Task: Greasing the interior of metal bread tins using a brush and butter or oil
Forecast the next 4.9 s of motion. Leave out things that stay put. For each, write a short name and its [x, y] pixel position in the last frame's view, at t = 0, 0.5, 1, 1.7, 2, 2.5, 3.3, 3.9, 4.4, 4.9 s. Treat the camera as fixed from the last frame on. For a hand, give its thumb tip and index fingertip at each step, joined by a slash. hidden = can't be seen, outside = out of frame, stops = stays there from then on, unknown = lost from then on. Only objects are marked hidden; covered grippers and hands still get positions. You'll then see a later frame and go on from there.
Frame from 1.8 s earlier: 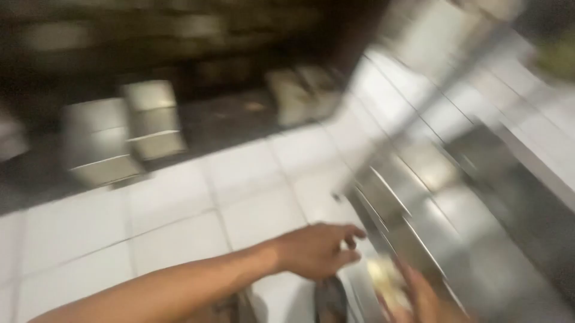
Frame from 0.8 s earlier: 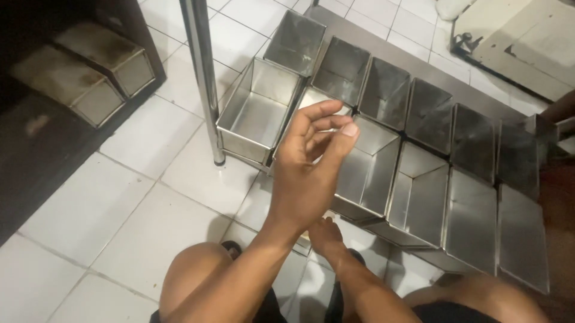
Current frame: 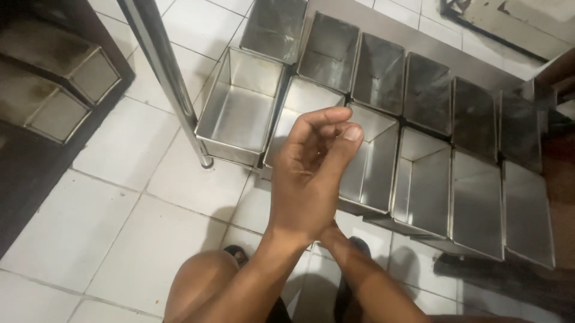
purple-handled pastry brush: hidden [309, 215] [301, 229] [310, 229] [317, 225] [337, 236] [511, 212] outside [519, 212] [572, 215]
left hand: [354, 139]/[350, 114] [343, 146]/[341, 119] [285, 138]/[285, 109] [295, 133]/[255, 148] [323, 137]/[283, 142] [287, 134]/[264, 117] [274, 150]/[272, 129] unknown
right hand: [310, 225]/[314, 227] [320, 227]/[312, 222] [314, 231]/[313, 230] [321, 237]/[315, 231] [332, 237]/[327, 226] [367, 258]/[356, 246] [535, 233]/[530, 233] outside [534, 234]/[528, 229] outside

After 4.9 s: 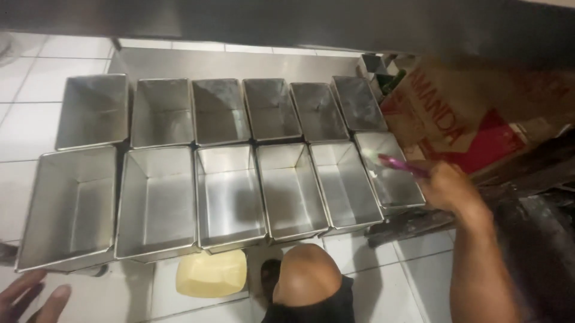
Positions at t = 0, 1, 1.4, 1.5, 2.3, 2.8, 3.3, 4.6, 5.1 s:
purple-handled pastry brush: [395, 163] [291, 201] [265, 185] [244, 191] [171, 193] [184, 246] [81, 295] [82, 277] [95, 265]
metal bread tin: [70, 209] [70, 209] [70, 209] [70, 209] [91, 244] [94, 257] [96, 296] [108, 301] [110, 299]
left hand: [69, 293]/[46, 276] [58, 292]/[73, 281] [112, 290]/[73, 277] [114, 293]/[71, 274] [144, 286]/[101, 291] [141, 299]/[53, 310] outside outside outside
right hand: [412, 184]/[405, 175] [310, 212]/[309, 210] [291, 198]/[290, 192] [262, 195]/[259, 190] [196, 190]/[182, 192] [194, 237]/[201, 241] [96, 288]/[103, 277] [79, 277]/[88, 271] [94, 276]/[116, 262]

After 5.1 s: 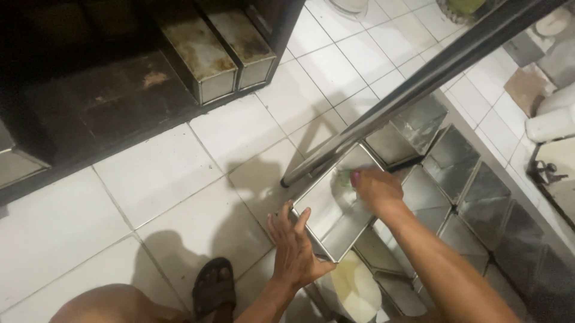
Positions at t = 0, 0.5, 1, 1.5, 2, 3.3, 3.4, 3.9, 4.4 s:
purple-handled pastry brush: [353, 179] [347, 186] [331, 211] [366, 156] [390, 176] [354, 195] [347, 207] [385, 198] [363, 207]
left hand: [340, 259]/[309, 211] [337, 257]/[307, 209] [336, 256]/[306, 209] [339, 261]/[308, 210] [339, 261]/[312, 210] [330, 256]/[315, 214] stops
right hand: [352, 184]/[356, 189] [354, 198]/[364, 196] [334, 206]/[349, 215] [379, 158]/[377, 162] [393, 175]/[401, 178] [368, 186]/[376, 192] [358, 199]/[361, 202] [382, 198]/[383, 200] [364, 203]/[383, 209]

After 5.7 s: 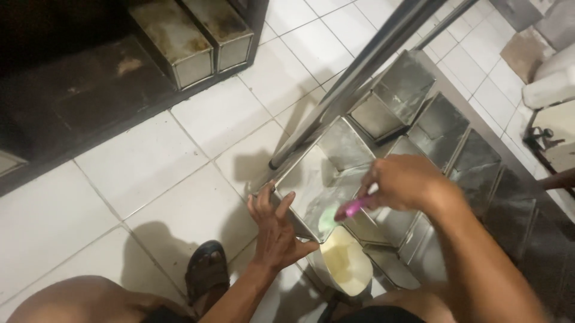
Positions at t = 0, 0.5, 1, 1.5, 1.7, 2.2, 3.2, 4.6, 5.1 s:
purple-handled pastry brush: [349, 210] [328, 216] [316, 203] [306, 181] [318, 158] [308, 159] [349, 131] [387, 202] [342, 223]
metal bread tin: [323, 180] [325, 178] [323, 177] [322, 181] [319, 183] [313, 181] [320, 180] [358, 131] [358, 131]
metal bread tin: [392, 206] [392, 206] [392, 206] [392, 206] [392, 206] [392, 206] [392, 206] [392, 206] [377, 202]
left hand: [326, 240]/[293, 194] [325, 236]/[290, 191] [317, 243]/[279, 184] [316, 242]/[272, 183] [318, 243]/[267, 177] [307, 241]/[263, 169] [308, 242]/[275, 170] [358, 195]/[305, 146] [381, 263]/[352, 215]
right hand: [357, 212]/[361, 204] [342, 210]/[363, 213] [335, 206]/[337, 201] [327, 188]/[325, 186] [340, 168]/[329, 161] [319, 156]/[317, 154] [362, 130]/[363, 129] [410, 204]/[400, 205] [361, 225]/[358, 228]

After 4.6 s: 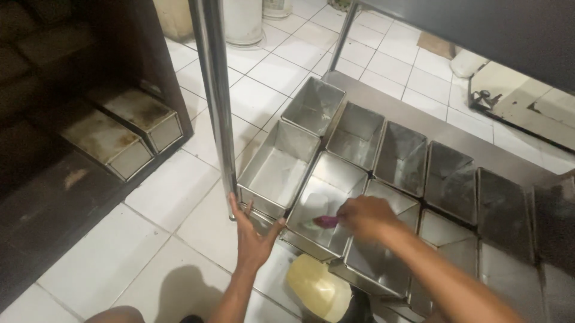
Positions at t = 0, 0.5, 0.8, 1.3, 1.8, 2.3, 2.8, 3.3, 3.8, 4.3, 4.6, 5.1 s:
purple-handled pastry brush: [326, 222] [291, 255] [314, 203] [322, 195] [329, 217] [326, 203] [325, 236] [314, 266] [319, 190] [343, 203] [331, 198] [332, 213]
metal bread tin: [325, 205] [311, 226] [311, 228] [308, 232] [305, 232] stops
left hand: [291, 226]/[234, 197] [336, 283]/[295, 245] [330, 274]/[283, 243] [337, 281]/[283, 249] [336, 279]/[286, 248] [338, 282]/[283, 248] [339, 282]/[287, 247] [339, 284]/[286, 249] [345, 284]/[286, 247] [340, 284]/[284, 247] [346, 288]/[286, 247] [338, 285]/[295, 251]
right hand: [344, 217]/[340, 219] [307, 252]/[309, 254] [317, 210]/[329, 215] [321, 208]/[330, 210] [330, 223]/[345, 226] [325, 211]/[338, 218] [318, 238]/[338, 247] [317, 256]/[322, 260] [333, 190]/[336, 196] [339, 200]/[359, 202] [348, 194]/[355, 193] [349, 199]/[355, 198]

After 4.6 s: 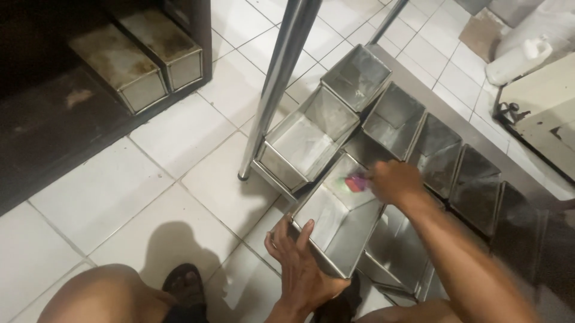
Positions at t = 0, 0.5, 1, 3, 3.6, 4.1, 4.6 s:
purple-handled pastry brush: [357, 182] [352, 197] [361, 199] hidden hidden hidden [319, 249]
metal bread tin: [339, 215] [335, 214] [333, 216] hidden hidden hidden [322, 216]
left hand: [358, 274]/[311, 223] [349, 269]/[319, 228] [345, 270]/[322, 231] unknown
right hand: [377, 181]/[384, 182] [374, 187]/[380, 187] [375, 195]/[386, 199] unknown

